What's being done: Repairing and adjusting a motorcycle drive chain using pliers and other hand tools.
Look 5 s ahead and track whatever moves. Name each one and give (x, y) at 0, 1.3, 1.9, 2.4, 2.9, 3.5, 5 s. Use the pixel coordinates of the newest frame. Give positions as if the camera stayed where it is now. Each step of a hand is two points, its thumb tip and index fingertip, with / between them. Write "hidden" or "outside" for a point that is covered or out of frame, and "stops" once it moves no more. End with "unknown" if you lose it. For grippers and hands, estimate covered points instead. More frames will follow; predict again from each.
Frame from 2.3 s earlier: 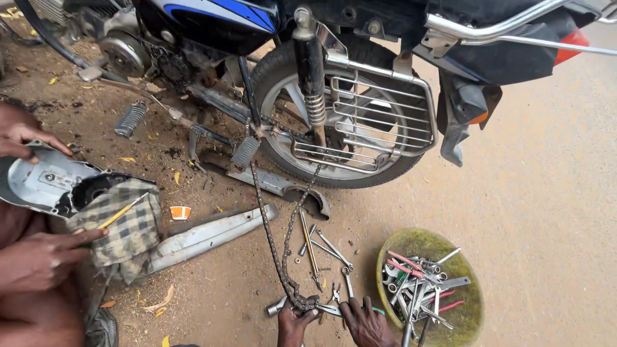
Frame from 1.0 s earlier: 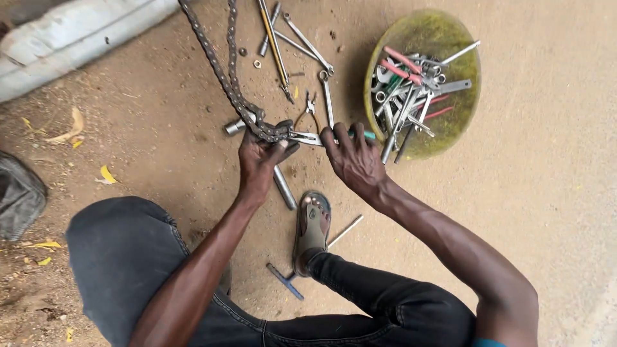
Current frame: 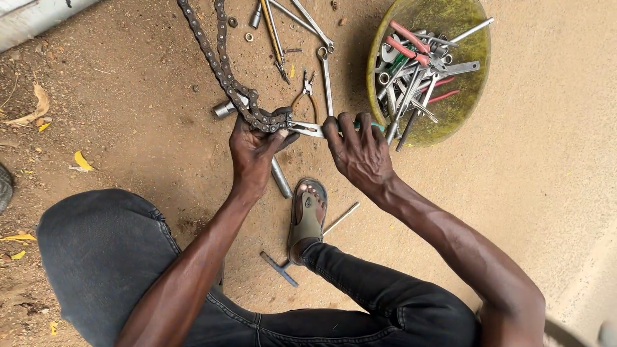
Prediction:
motorcycle drive chain: (232, 93) (242, 112) (246, 115) (248, 115) (245, 114) (243, 113) (254, 107)
green-handled needle-nose pliers: (330, 131) (323, 122) (329, 129) (335, 132) (334, 131) (324, 129) (325, 163)
left hand: (284, 134)/(266, 105) (278, 125)/(262, 105) (279, 129)/(261, 102) (280, 129)/(266, 102) (279, 131)/(262, 104) (276, 126)/(253, 99) (274, 120)/(272, 111)
right hand: (337, 137)/(333, 122) (339, 126)/(336, 123) (327, 135)/(336, 126) (331, 139)/(336, 123) (334, 134)/(338, 123) (349, 135)/(350, 128) (316, 175)/(316, 170)

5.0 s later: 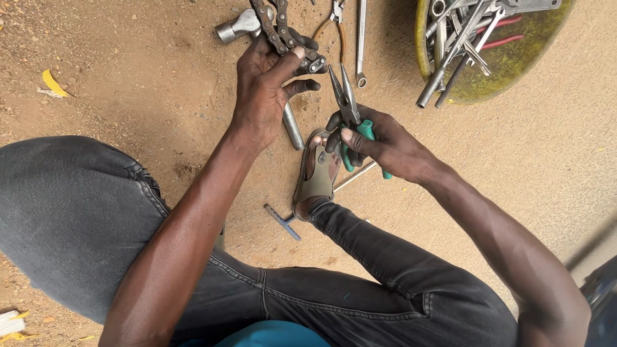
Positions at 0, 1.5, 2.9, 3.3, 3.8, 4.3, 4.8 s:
motorcycle drive chain: (273, 35) (249, 38) (247, 33) (246, 32) (251, 34) (252, 32) (261, 36)
green-handled needle-nose pliers: (354, 120) (404, 84) (340, 113) (338, 117) (342, 114) (346, 111) (363, 99)
left hand: (298, 56)/(297, 43) (296, 61)/(283, 36) (296, 58)/(283, 34) (296, 57)/(284, 35) (295, 56)/(283, 34) (290, 55)/(284, 39) (301, 65)/(295, 47)
right hand: (342, 135)/(339, 128) (385, 83)/(365, 78) (331, 122)/(317, 117) (330, 125)/(316, 120) (333, 122)/(319, 118) (335, 121)/(325, 110) (349, 114)/(340, 100)

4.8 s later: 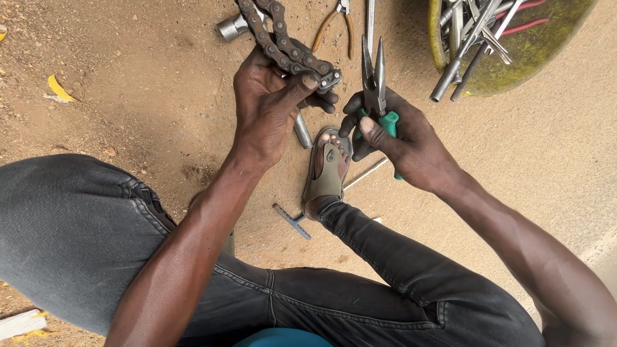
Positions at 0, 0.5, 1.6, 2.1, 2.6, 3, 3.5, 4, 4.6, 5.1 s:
motorcycle drive chain: (271, 48) (274, 57) (232, 58) (229, 61) (232, 63) (233, 60) (224, 51) (223, 51) (241, 30) (297, 4)
green-handled needle-nose pliers: (377, 110) (374, 119) (394, 96) (399, 72) (393, 69) (389, 68) (385, 75) (377, 101) (475, 108) (513, 117)
left hand: (313, 78)/(306, 58) (322, 103)/(309, 73) (306, 79)/(283, 47) (304, 83)/(277, 49) (304, 83)/(279, 50) (307, 85)/(281, 51) (302, 84)/(273, 42) (303, 89)/(278, 44) (319, 90)/(316, 66) (368, 69)/(365, 46)
right hand: (362, 127)/(352, 109) (361, 136)/(356, 109) (376, 110)/(387, 75) (391, 74)/(403, 47) (403, 70)/(404, 44) (402, 76)/(406, 47) (402, 82)/(406, 55) (376, 106)/(387, 91) (448, 128)/(455, 92) (471, 130)/(488, 85)

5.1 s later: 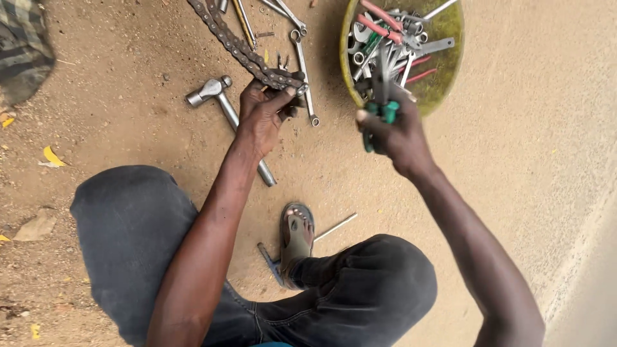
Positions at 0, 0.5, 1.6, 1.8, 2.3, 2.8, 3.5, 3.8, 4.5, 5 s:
motorcycle drive chain: (243, 58) (201, 82) (172, 81) (169, 79) (170, 75) (182, 78) (188, 84) (180, 75) (200, 81) (218, 77)
green-handled needle-nose pliers: (382, 100) (368, 76) (211, 27) (224, 28) (244, 30) (281, 22) (395, 76) (383, 87) stops
red-handled combination pliers: (389, 31) (389, 31) (389, 31) (389, 31) (389, 31) (389, 31) (389, 31) (389, 31) outside (323, 27)
left hand: (294, 90)/(291, 79) (247, 99)/(244, 88) (234, 90)/(217, 78) (231, 86)/(210, 69) (235, 80)/(207, 65) (244, 85)/(220, 71) (220, 108)/(221, 104) (223, 106)/(217, 92) (253, 98)/(240, 82) (267, 90)/(252, 80)
right hand: (363, 113)/(368, 88) (344, 89)/(330, 69) (285, 44)/(252, 26) (291, 45)/(263, 29) (299, 48)/(275, 31) (327, 35)/(305, 24) (386, 91)/(394, 82) (373, 58)/(380, 40) outside (363, 11)/outside

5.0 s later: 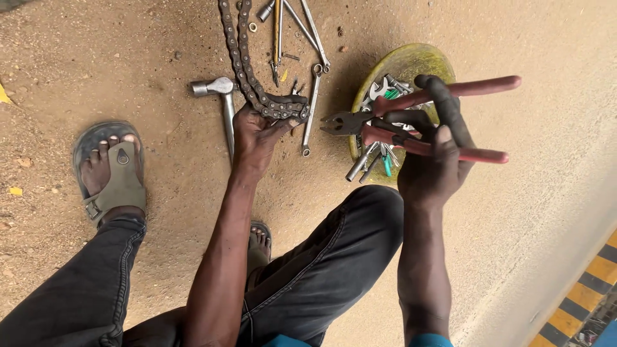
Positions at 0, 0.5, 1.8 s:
red-handled combination pliers: (400, 121) (350, 127) (326, 133)
right hand: (447, 133)/(433, 87) (387, 164)/(392, 112) (367, 180)/(379, 143)

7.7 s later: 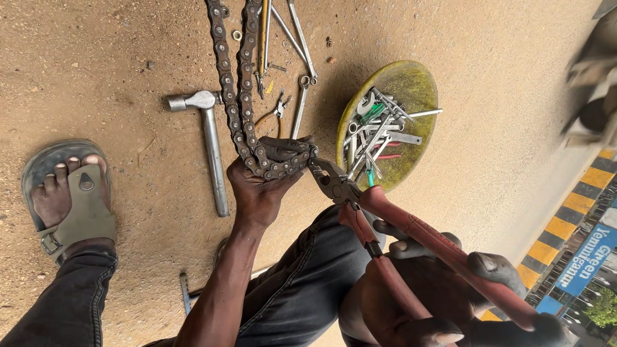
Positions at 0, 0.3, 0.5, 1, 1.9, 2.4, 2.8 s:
motorcycle drive chain: (238, 137) (241, 135) (241, 137) (237, 140) (237, 133) (225, 126) (225, 131)
red-handled combination pliers: hidden (381, 222) (383, 216) (384, 210) (372, 226) (439, 225) (401, 213)
left hand: (303, 169)/(298, 149) (305, 167)/(300, 148) (302, 165)/(298, 147) (302, 164)/(293, 146) (295, 157)/(281, 139) (284, 151)/(267, 132) (292, 153)/(278, 136)

